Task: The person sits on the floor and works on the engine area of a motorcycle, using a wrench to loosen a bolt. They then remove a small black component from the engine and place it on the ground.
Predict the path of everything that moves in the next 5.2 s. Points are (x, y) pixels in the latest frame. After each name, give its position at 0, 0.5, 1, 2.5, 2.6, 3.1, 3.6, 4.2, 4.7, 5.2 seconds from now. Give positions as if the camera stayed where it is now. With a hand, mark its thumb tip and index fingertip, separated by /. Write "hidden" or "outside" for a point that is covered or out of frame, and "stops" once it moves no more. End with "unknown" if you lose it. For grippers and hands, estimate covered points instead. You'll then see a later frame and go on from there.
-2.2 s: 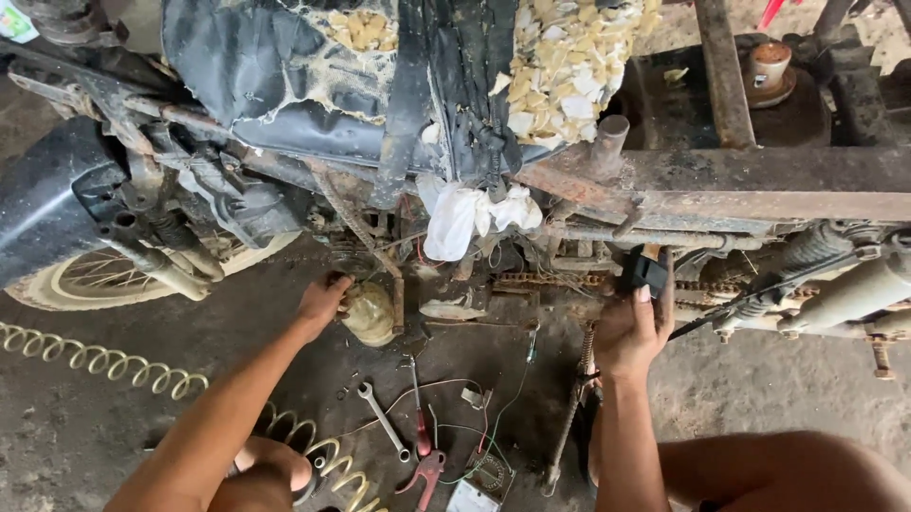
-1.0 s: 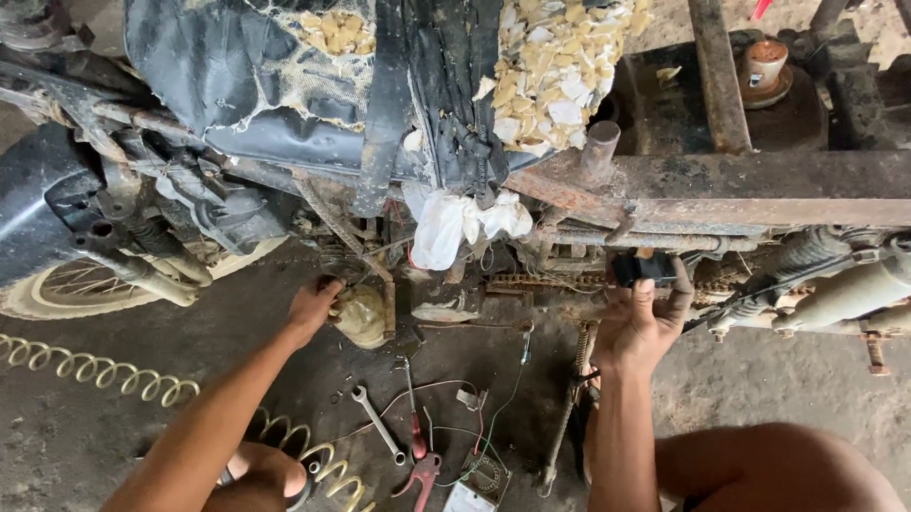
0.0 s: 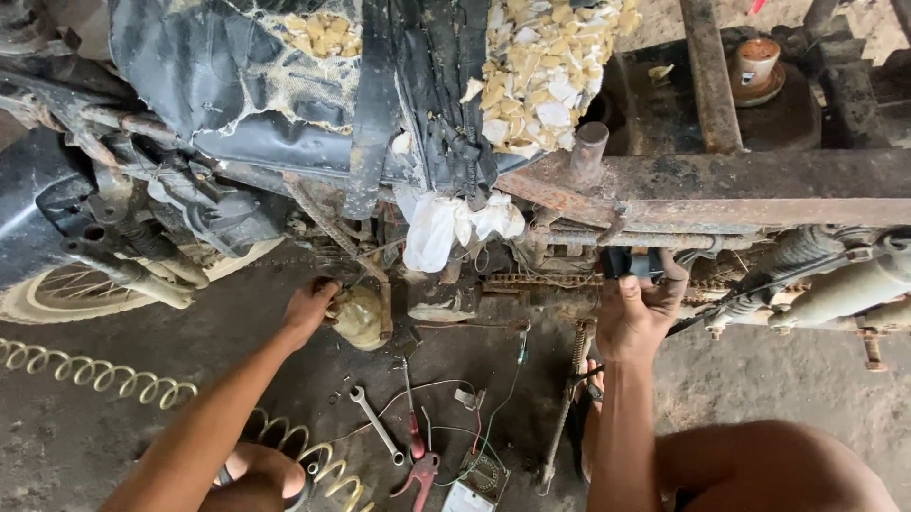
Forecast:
right hand: (630, 280)/(663, 263) (619, 271)/(664, 257) (616, 267)/(650, 267) (622, 260)/(649, 266) (619, 262)/(647, 263) (637, 268)/(650, 253) (626, 269)/(648, 267) (645, 273)/(660, 258) (644, 266)/(632, 268) (640, 260)/(633, 286)

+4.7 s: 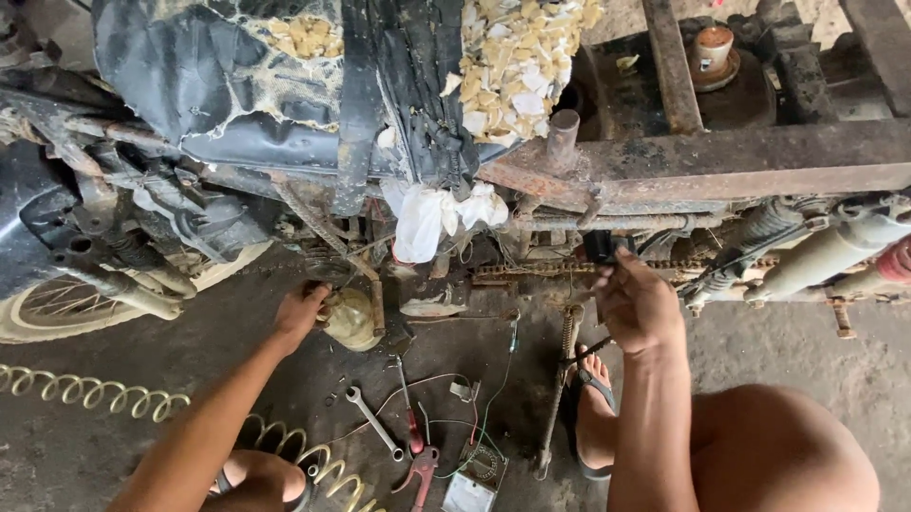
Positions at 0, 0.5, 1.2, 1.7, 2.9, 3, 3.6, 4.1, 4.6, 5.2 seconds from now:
right hand: (619, 246)/(609, 249) (615, 240)/(610, 265) (621, 237)/(619, 254) (624, 233)/(611, 252) (616, 239)/(631, 234) (618, 243)/(632, 234) (631, 246)/(623, 254) (609, 234)/(629, 248) (648, 246)/(647, 250) (561, 274)/(562, 287)

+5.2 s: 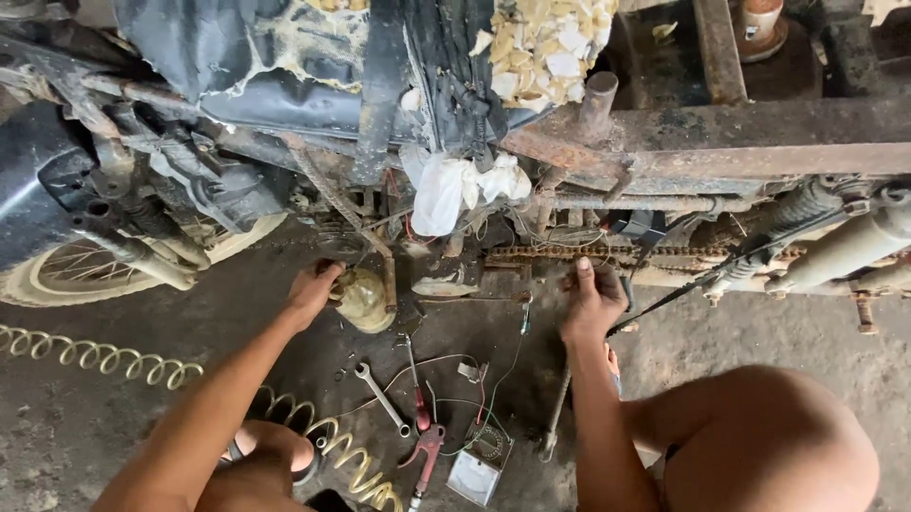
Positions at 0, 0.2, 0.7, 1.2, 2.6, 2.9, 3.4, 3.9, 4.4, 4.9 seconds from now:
left hand: (345, 264)/(337, 269) (345, 262)/(335, 269) (345, 263)/(336, 267) (347, 263)/(337, 270) (342, 265)/(335, 273) (342, 266)/(336, 273) (348, 262)/(351, 275) (332, 260)/(335, 262) (332, 259)/(333, 266) (317, 245)/(324, 259)
right hand: (581, 256)/(581, 270) (589, 249)/(595, 252) (611, 235)/(604, 240) (621, 237)/(621, 247) (612, 243)/(613, 241) (618, 242)/(615, 235) (445, 320)/(438, 331) (366, 271)/(350, 261) (367, 267)/(354, 257) (362, 268)/(355, 250)

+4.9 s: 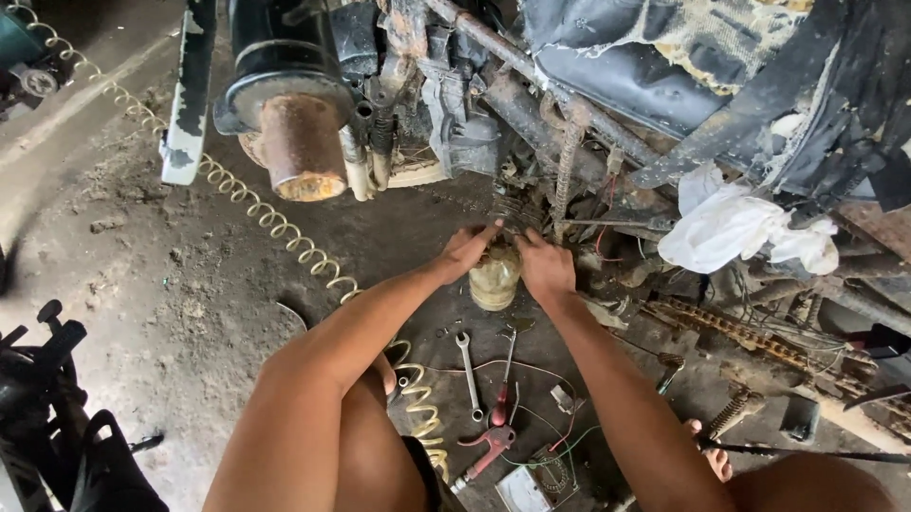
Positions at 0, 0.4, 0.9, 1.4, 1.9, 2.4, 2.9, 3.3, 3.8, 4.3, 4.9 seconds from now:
left hand: (502, 214)/(493, 229) (497, 211)/(487, 232) (497, 215)/(486, 236) (506, 227)/(496, 232) (508, 234)/(496, 238) (499, 228)/(499, 238) (501, 234)/(486, 254) (494, 213)/(489, 241) (501, 218)/(489, 229) (478, 261)/(474, 237) (475, 280)/(481, 246)
right hand: (521, 252)/(521, 232) (523, 254)/(518, 235) (525, 254)/(518, 238) (524, 255)/(517, 238) (521, 253)/(520, 237) (506, 256)/(509, 232) (503, 253)/(509, 224) (505, 251)/(505, 229) (501, 254)/(502, 230) stops

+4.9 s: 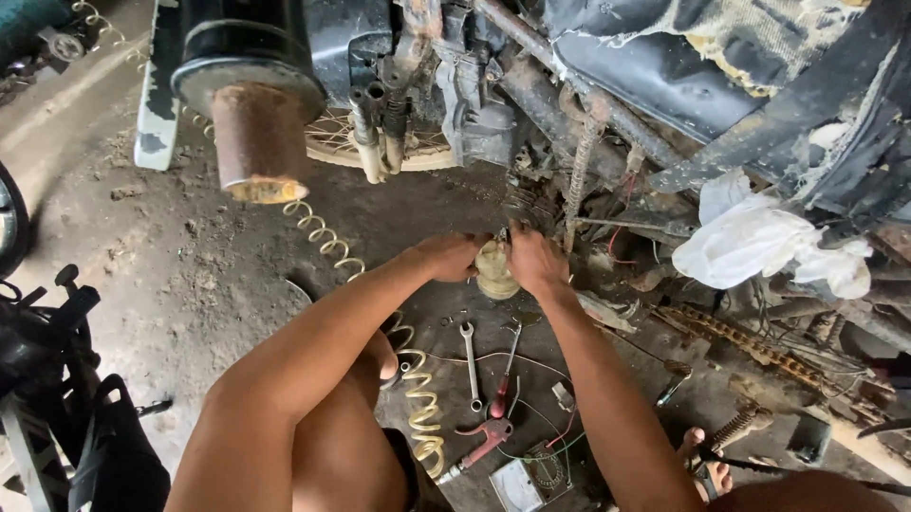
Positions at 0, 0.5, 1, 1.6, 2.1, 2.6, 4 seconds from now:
tubular metal socket wrench: (404, 368) (404, 368) (404, 368) (404, 368) hidden hidden (473, 248)
left hand: (483, 272)/(491, 237) (476, 272)/(492, 237) (476, 263)/(488, 238) (467, 216)/(463, 211) (417, 348)/(413, 347) (396, 357)/(394, 359) (473, 255)/(462, 249)

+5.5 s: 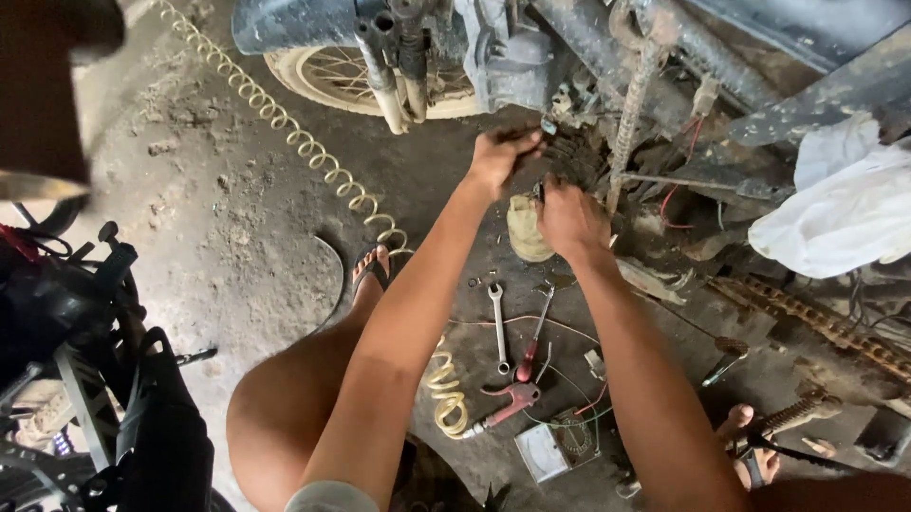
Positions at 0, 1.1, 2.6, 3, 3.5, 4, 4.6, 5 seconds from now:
left hand: (542, 134)/(537, 129) (551, 135)/(544, 123) (556, 137)/(524, 112) (554, 134)/(529, 119) (550, 139)/(533, 117) (554, 140)/(539, 123) (551, 138)/(537, 122) (553, 134)/(528, 120)

